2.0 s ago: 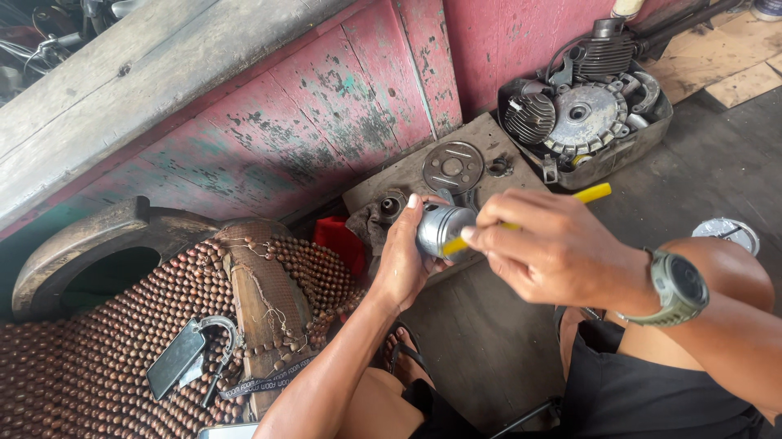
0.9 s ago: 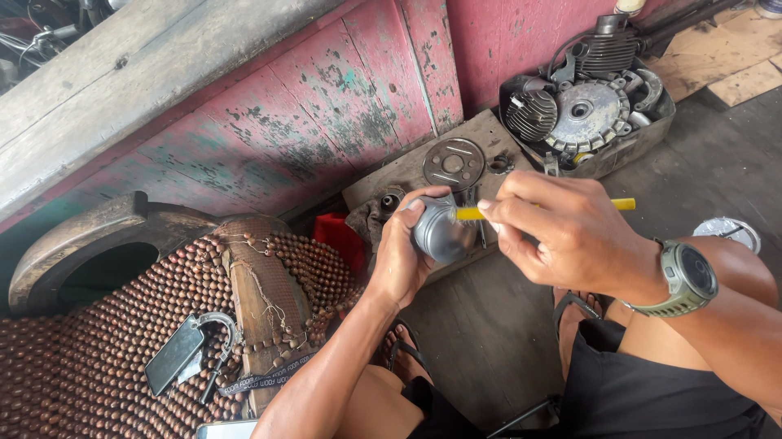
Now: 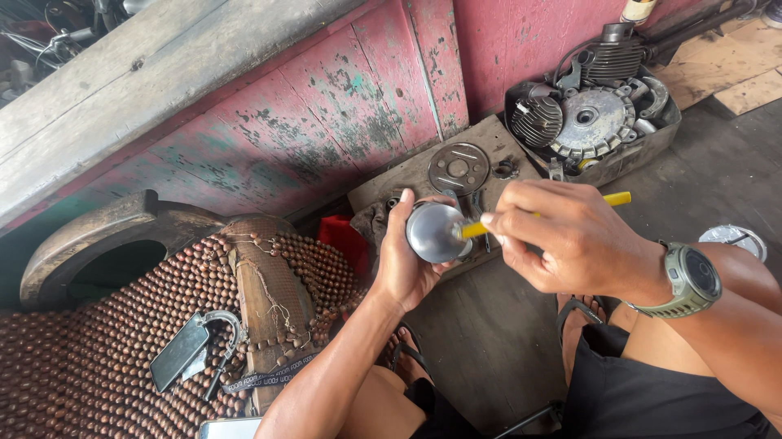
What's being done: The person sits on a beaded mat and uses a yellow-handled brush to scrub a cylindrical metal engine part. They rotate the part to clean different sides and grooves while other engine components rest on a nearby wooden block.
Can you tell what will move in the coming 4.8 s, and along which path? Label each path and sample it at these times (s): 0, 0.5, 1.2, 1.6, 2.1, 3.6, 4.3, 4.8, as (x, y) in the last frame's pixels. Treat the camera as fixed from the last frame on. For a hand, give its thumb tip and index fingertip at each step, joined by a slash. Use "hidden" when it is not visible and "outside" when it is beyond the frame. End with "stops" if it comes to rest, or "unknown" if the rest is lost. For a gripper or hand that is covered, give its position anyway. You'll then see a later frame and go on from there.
silver metal piston: (436, 232) (434, 229) (435, 226) (439, 226) (444, 226) (444, 228) (454, 230) (455, 232)
yellow-handled brush: (544, 215) (540, 212) (547, 195) (550, 197) (536, 214) (550, 203) (537, 216) (564, 195)
left hand: (409, 191)/(453, 207) (406, 187)/(453, 206) (406, 189)/(449, 204) (412, 191)/(449, 203) (416, 193)/(450, 199) (417, 196)/(452, 195) (432, 202)/(461, 198) (428, 201)/(457, 195)
right hand: (497, 222)/(498, 229) (487, 230)/(492, 234) (501, 219)/(496, 225) (502, 218)/(496, 225) (491, 241)/(486, 251) (502, 230)/(502, 244) (485, 239)/(479, 241) (508, 203)/(502, 212)

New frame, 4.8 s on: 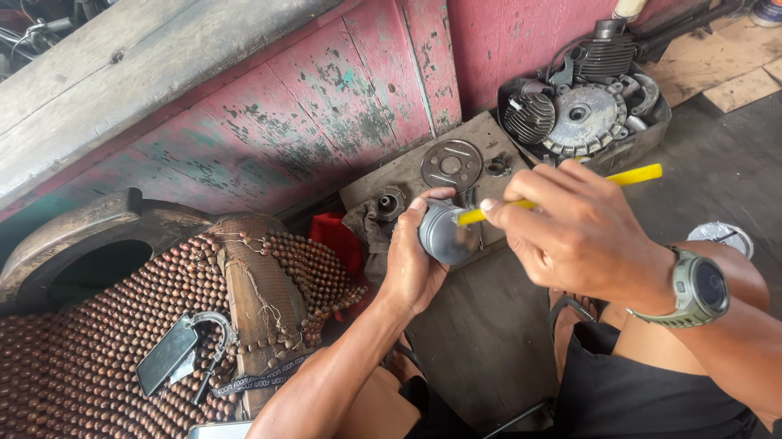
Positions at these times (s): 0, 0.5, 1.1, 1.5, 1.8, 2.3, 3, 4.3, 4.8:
yellow-handled brush: (558, 195) (529, 226) (536, 220) (543, 208) (532, 219) (550, 194) (549, 189) (555, 188) (536, 215)
right hand: (502, 203)/(496, 212) (475, 243)/(468, 246) (485, 235)/(474, 234) (489, 221)/(481, 222) (478, 235)/(471, 234) (495, 207)/(490, 209) (486, 211)/(493, 216) (492, 206)/(490, 210) (473, 240)/(471, 237)

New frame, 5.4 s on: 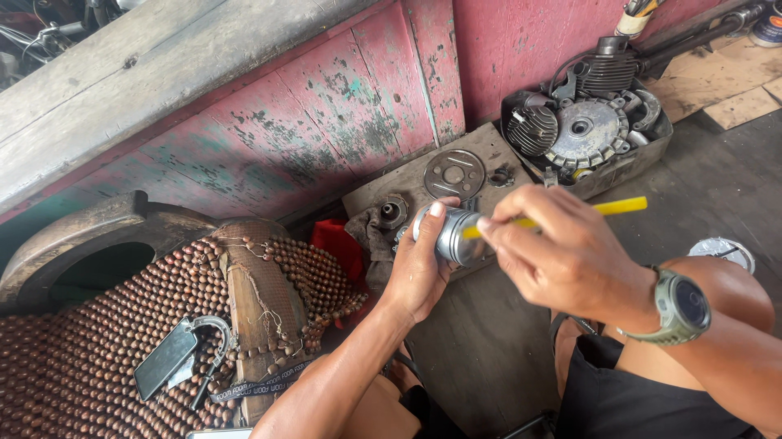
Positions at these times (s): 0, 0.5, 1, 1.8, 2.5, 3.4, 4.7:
yellow-handled brush: (553, 218) (536, 241) (555, 214) (548, 221) (548, 223) (540, 233) (537, 238)
right hand: (486, 231)/(496, 235) (479, 258)/(472, 253) (496, 220)/(494, 218) (487, 228)/(491, 226) (488, 231)/(495, 230) (479, 246)/(483, 242) (484, 248)/(486, 244)

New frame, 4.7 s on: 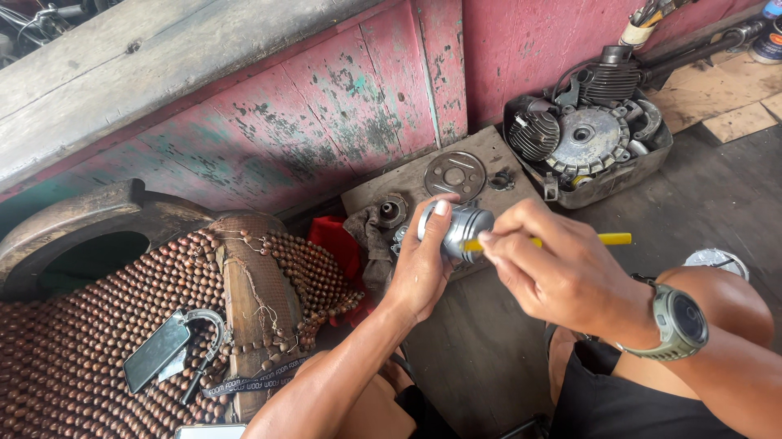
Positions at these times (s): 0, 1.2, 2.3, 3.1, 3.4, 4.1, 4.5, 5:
yellow-handled brush: (546, 241) (546, 245) (558, 228) (552, 234) (562, 226) (563, 227) (553, 237) (559, 228)
right hand: (492, 250)/(493, 246) (489, 251)/(491, 251) (501, 231)/(506, 233) (496, 252)/(493, 243) (505, 236)/(504, 230) (504, 237)/(508, 238) (491, 253)/(500, 252) (496, 241)/(503, 239)

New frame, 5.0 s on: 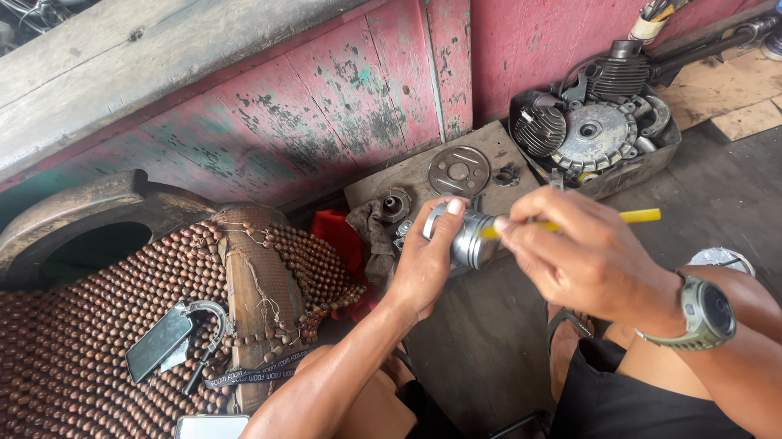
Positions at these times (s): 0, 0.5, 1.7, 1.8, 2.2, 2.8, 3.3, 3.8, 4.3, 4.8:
yellow-handled brush: (569, 224) (559, 236) (558, 240) (555, 241) (552, 249) (565, 229) (566, 231) (564, 233) (559, 245) (562, 241)
right hand: (504, 237)/(511, 235) (496, 253)/(500, 247) (497, 252)/(501, 251) (499, 254)/(499, 256) (492, 257)/(494, 258) (505, 235)/(508, 235) (506, 237)/(508, 237) (501, 242)/(504, 243) (495, 251)/(502, 254) (501, 251)/(496, 246)

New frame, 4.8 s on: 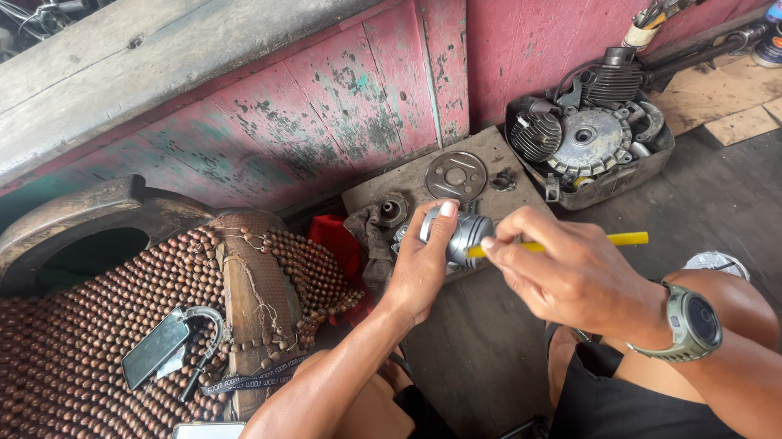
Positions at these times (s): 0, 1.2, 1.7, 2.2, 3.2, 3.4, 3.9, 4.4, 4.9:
right hand: (497, 256)/(492, 251) (507, 242)/(500, 237) (499, 250)/(496, 246) (495, 255)/(494, 255) (498, 244)/(499, 243) (485, 262)/(483, 257) (484, 262)/(491, 267) (488, 260)/(486, 261) (485, 264)/(483, 263)

